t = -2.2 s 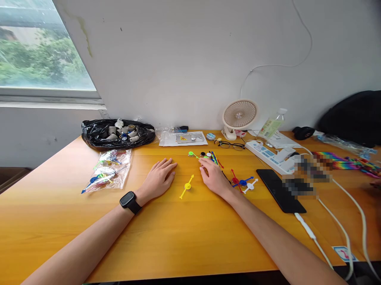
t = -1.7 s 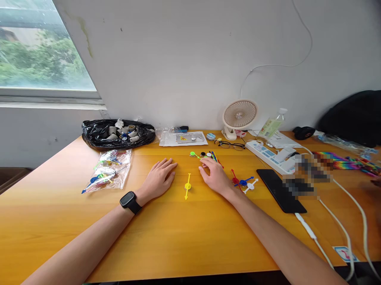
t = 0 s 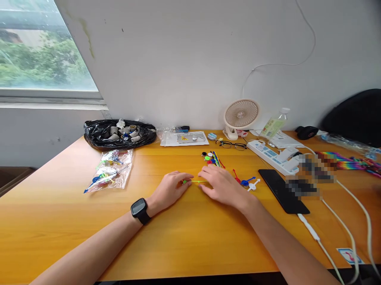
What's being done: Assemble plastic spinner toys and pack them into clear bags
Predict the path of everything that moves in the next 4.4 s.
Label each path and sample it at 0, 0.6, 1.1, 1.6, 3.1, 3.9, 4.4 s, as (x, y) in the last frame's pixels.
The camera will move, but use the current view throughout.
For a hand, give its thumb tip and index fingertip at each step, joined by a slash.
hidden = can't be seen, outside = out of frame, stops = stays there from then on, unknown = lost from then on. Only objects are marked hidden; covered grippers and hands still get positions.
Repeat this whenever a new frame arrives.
left hand: (191, 182)/(194, 178) (191, 183)/(191, 172) (186, 181)/(189, 181) (188, 184)/(191, 184) (177, 168)/(180, 169) (172, 169)/(176, 165) (173, 171)/(176, 166)
right hand: (202, 182)/(202, 181) (194, 181)/(194, 184) (194, 181)/(193, 181) (191, 181)/(194, 178) (198, 172)/(202, 180) (200, 172)/(197, 171) (200, 179)/(197, 177)

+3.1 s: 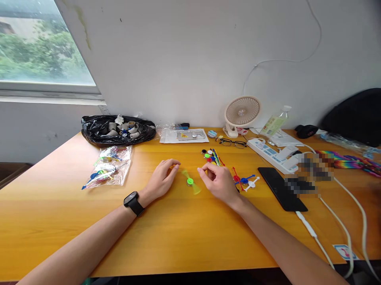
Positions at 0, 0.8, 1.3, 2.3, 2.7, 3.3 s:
yellow plastic arrow spinner: (222, 181) (222, 181) (222, 181) (222, 181) (218, 182) (197, 229)
red plastic arrow spinner: (236, 178) (236, 178) (236, 178) (236, 178) (233, 181) (205, 215)
blue plastic arrow spinner: (244, 180) (244, 180) (244, 180) (245, 180) (245, 180) (214, 211)
white plastic arrow spinner: (251, 184) (251, 184) (251, 184) hidden hidden (210, 217)
right hand: (198, 169)/(203, 178) (200, 169)/(197, 169) (200, 176)/(198, 174) (233, 162)/(239, 158) (223, 186)/(221, 179) (208, 226)/(197, 221)

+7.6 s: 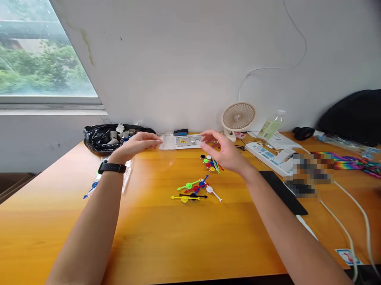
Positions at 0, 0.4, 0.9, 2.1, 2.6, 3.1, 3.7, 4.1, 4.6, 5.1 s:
green plastic arrow spinner: (189, 186) (189, 186) (189, 186) (189, 186) (189, 186) (189, 186) (189, 186) (189, 186) (189, 186) (197, 164)
small clear plastic bag: (168, 142) (171, 161) (176, 158) (181, 157) (185, 159) (182, 152) (181, 164) (179, 162) (173, 159) (170, 156)
left hand: (162, 143)/(161, 145) (174, 146)/(168, 152) (171, 151)/(171, 145) (179, 150)/(188, 154) (189, 167)/(204, 160) (184, 164)/(195, 147) (189, 177)/(202, 155) (181, 177)/(187, 166) (172, 176)/(174, 159) (169, 173)/(172, 155)
right hand: (201, 145)/(200, 139) (179, 151)/(183, 151) (186, 155)/(179, 139) (193, 157)/(193, 157) (193, 155)/(190, 154) (194, 159)/(191, 157) (208, 172)/(181, 177) (200, 170)/(183, 159) (202, 186)/(198, 184) (202, 162)/(205, 163)

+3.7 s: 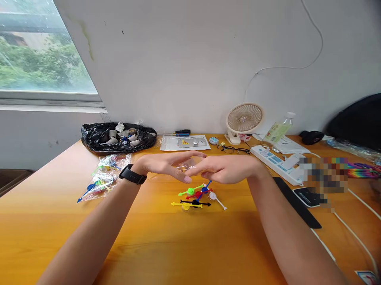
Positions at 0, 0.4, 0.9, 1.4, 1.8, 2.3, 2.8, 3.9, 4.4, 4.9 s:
green plastic arrow spinner: (190, 191) (190, 191) (191, 191) (200, 168) (196, 155) (196, 163) (185, 156) (173, 158) (167, 161) (167, 162)
small clear plastic bag: (184, 168) (182, 166) (174, 161) (172, 158) (177, 161) (176, 163) (179, 154) (177, 158) (174, 158) (171, 161)
left hand: (192, 184)/(207, 158) (184, 183)/(189, 169) (173, 180)/(176, 161) (170, 176)/(173, 157) (174, 179)/(178, 158) (176, 181)/(183, 157) (184, 170)/(183, 160) (171, 167)/(175, 163) (170, 170)/(172, 165) (171, 172)/(171, 167)
right hand: (213, 178)/(183, 182) (205, 176)/(186, 163) (205, 192)/(200, 189) (207, 166)/(209, 167) (201, 150)/(203, 153) (200, 156)/(202, 159) (191, 154)/(193, 152) (197, 154)/(195, 156) (203, 199)/(204, 194) (202, 189)/(200, 188)

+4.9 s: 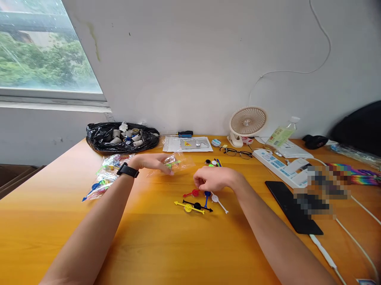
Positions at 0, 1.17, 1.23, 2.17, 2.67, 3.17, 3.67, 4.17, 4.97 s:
green plastic arrow spinner: (170, 165) (174, 167) (176, 168) hidden hidden hidden (176, 180) (181, 178) (184, 182)
red plastic arrow spinner: (195, 192) (200, 159) (198, 162) (187, 169) (181, 173) (179, 175) (179, 177) (177, 178) (186, 179)
blue plastic arrow spinner: (208, 194) (208, 194) (208, 194) (208, 194) (209, 188) (216, 151) (208, 147) (188, 167) (185, 169)
small clear plastic bag: (174, 163) (180, 164) (182, 164) (182, 165) (182, 165) (183, 166) (184, 166) (182, 168) (184, 169)
left hand: (174, 175)/(174, 169) (178, 179)/(181, 170) (180, 179)/(184, 170) unknown
right hand: (204, 192)/(202, 191) (205, 159)/(207, 161) (204, 160)/(205, 163) (211, 195)/(206, 190) (213, 191)/(212, 185) (210, 143)/(212, 143) (203, 136)/(207, 136) (187, 153)/(187, 154) (186, 156)/(185, 159)

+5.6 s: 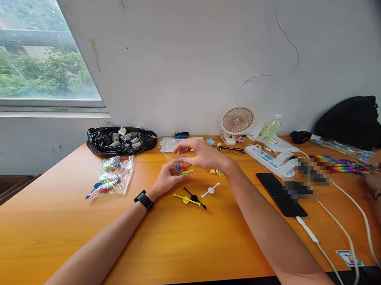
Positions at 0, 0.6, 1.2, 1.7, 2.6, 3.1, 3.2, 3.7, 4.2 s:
white plastic arrow spinner: (211, 190) (211, 190) (193, 141) (190, 166) (181, 169) (181, 170) (181, 171) hidden hidden
black plastic arrow spinner: (194, 198) (194, 198) (194, 198) (194, 198) (194, 198) (193, 185) (190, 176) (180, 148) (186, 169)
left hand: (192, 175)/(187, 164) (188, 176)/(184, 170) (190, 179)/(186, 173) (191, 183)/(190, 175) (188, 174)/(185, 171) (188, 173)/(185, 173) (188, 173)/(185, 174) (188, 171)/(186, 167) (188, 171)/(187, 168)
right hand: (182, 158)/(176, 155) (210, 199)/(203, 191) (198, 134)/(193, 134) (187, 159)/(188, 163) (190, 187)/(192, 186) (188, 183)/(184, 183) (186, 170)/(182, 169) (180, 144)/(180, 146) (182, 155)/(187, 161)

